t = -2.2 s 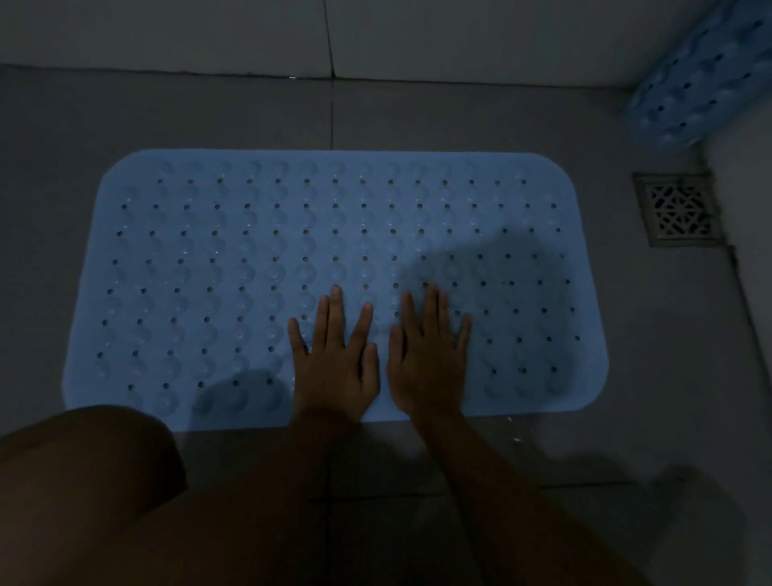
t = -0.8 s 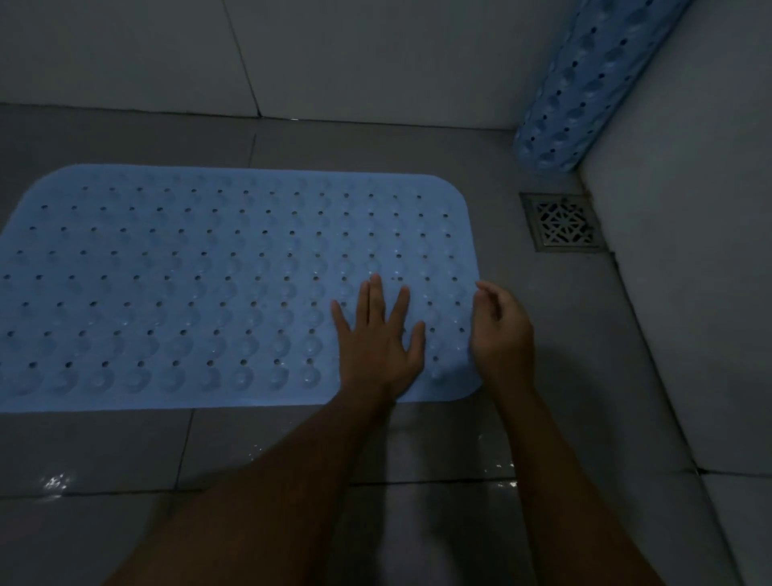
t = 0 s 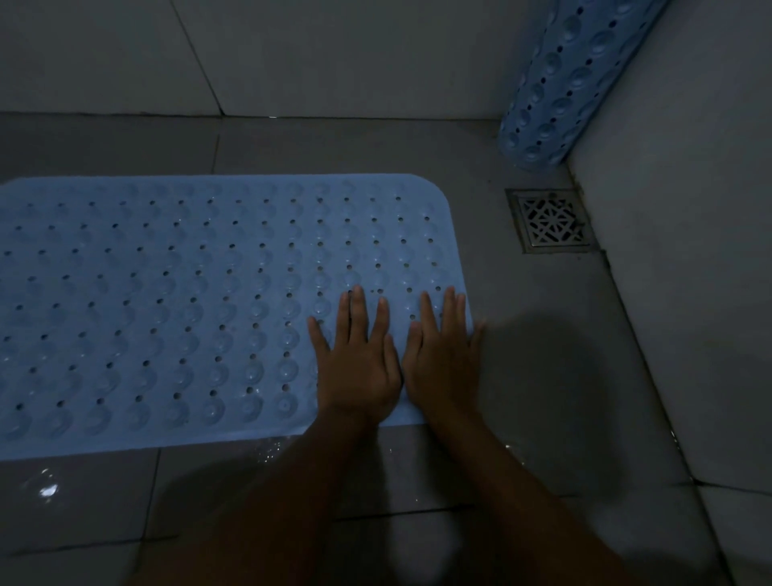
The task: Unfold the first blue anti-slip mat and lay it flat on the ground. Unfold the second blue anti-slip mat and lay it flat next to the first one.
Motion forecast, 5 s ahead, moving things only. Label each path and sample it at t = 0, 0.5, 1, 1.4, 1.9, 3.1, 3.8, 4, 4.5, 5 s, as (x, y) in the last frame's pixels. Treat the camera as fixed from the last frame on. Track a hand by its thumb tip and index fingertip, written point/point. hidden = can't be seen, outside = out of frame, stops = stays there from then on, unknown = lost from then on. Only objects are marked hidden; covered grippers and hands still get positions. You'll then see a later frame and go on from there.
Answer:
blue anti-slip mat: (579, 66) (579, 66) (579, 66) (579, 66) (579, 66) (577, 27) (532, 38) (521, 1) outside outside
left hand: (388, 336)/(377, 296) (387, 341)/(374, 302) (387, 337)/(376, 299) (389, 331)/(379, 297) outside/(525, 4) outside outside outside unknown
right hand: (417, 324)/(430, 295) (416, 326)/(430, 296) (418, 323)/(426, 298) (421, 313)/(429, 291) (628, 2)/outside outside outside outside outside unknown

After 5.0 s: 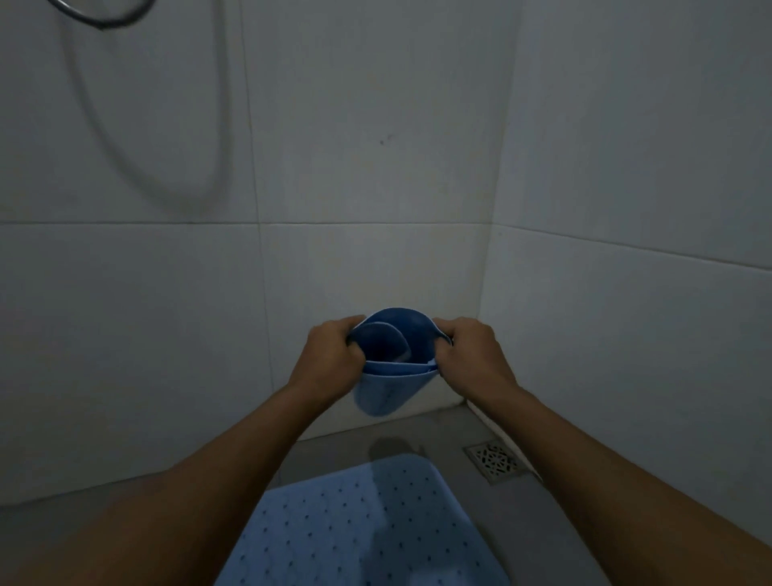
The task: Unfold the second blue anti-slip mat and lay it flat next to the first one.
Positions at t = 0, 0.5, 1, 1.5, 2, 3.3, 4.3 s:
blue anti-slip mat: (393, 365) (475, 475) outside outside outside outside outside
left hand: (350, 342)/(380, 322) (438, 484)/(461, 445) outside outside outside outside outside
right hand: (443, 336)/(418, 336) (538, 470)/(516, 448) outside outside outside outside outside

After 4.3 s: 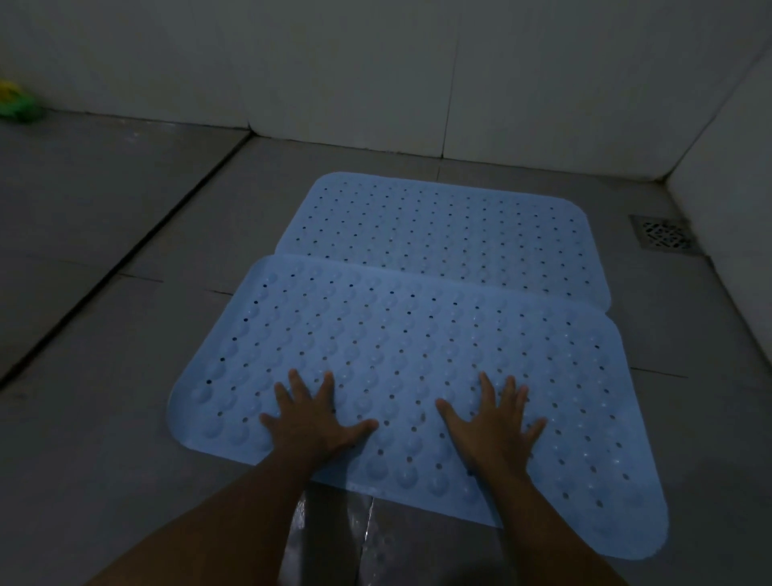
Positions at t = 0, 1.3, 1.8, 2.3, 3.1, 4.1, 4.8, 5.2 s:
blue anti-slip mat: (422, 384) (424, 410) (424, 408) (423, 408) (429, 409) (405, 367) stops
left hand: (376, 423)/(324, 369) (381, 409)/(322, 364) (382, 405)/(324, 361) (382, 406)/(324, 362) (373, 394)/(325, 359) (307, 302)/(312, 282) (311, 297)/(312, 295) (322, 298)/(321, 278)
right hand: (439, 398)/(488, 371) (467, 421)/(529, 398) (466, 418)/(529, 396) (467, 418)/(528, 396) (477, 404)/(525, 391) (338, 311)/(352, 300) (355, 299)/(366, 286) (339, 304)/(359, 286)

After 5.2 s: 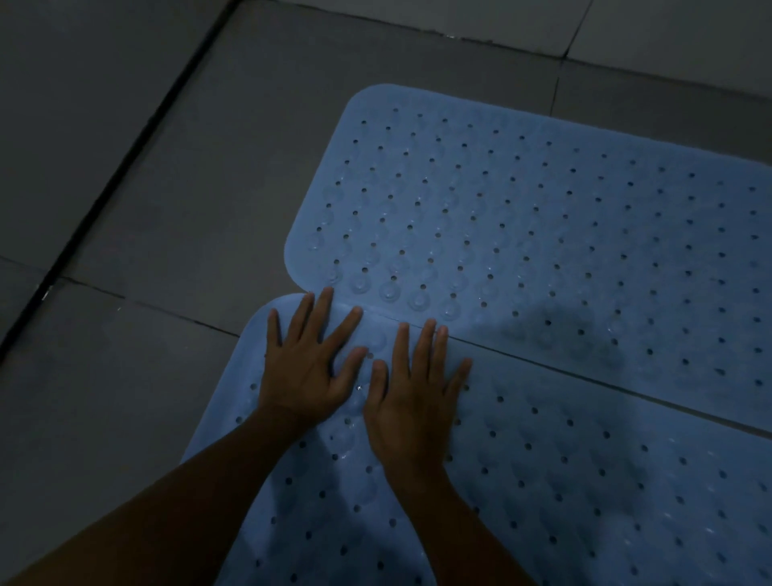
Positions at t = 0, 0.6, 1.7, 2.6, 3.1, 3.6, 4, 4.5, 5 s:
left hand: (356, 349)/(354, 306) (363, 356)/(355, 313) (528, 418)/(522, 363) (525, 415)/(526, 367) (523, 417)/(531, 380) (528, 417)/(531, 370) (571, 428)/(562, 387) (713, 495)/(699, 430) (701, 481)/(702, 426)
right hand: (382, 363)/(413, 326) (386, 363)/(411, 328) (628, 472)/(638, 452) (552, 417)/(572, 382) (551, 418)/(575, 383) (558, 420)/(570, 378) (697, 482)/(685, 448) outside outside

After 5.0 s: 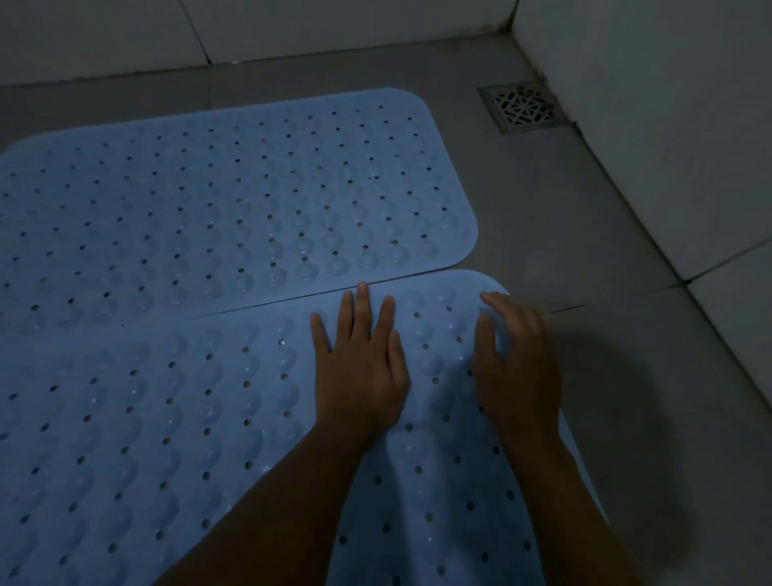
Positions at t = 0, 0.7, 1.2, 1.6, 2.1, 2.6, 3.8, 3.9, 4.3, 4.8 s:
left hand: (394, 331)/(382, 288) (390, 332)/(372, 292) (393, 334)/(373, 294) (392, 334)/(373, 298) (393, 333)/(373, 295) (391, 348)/(372, 308) (429, 442)/(401, 386) stops
right hand: (486, 312)/(481, 292) (420, 318)/(424, 285) (419, 320)/(423, 293) (419, 318)/(423, 292) (422, 312)/(422, 289) (464, 445)/(471, 390) (469, 437)/(481, 384) (467, 435)/(479, 383) (473, 432)/(475, 380) (472, 411)/(472, 381)

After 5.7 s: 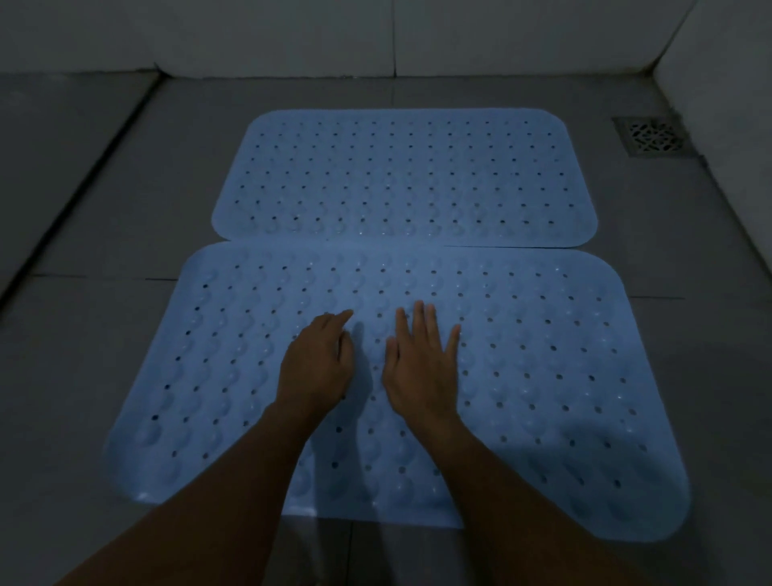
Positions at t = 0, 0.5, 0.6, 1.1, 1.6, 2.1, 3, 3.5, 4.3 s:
left hand: (344, 330)/(344, 309) (367, 316)/(356, 289) (370, 323)/(360, 293) (363, 330)/(351, 296) (357, 327)/(343, 298) (358, 327)/(346, 299) (195, 304)/(210, 287) (211, 309)/(217, 285) (219, 322)/(222, 291)
right hand: (392, 337)/(407, 308) (391, 339)/(411, 309) (390, 339)/(410, 307) (390, 338)/(409, 308) (390, 340)/(409, 309) (390, 334)/(404, 308) (244, 321)/(261, 292) (252, 325)/(268, 296) (252, 327)/(267, 298)

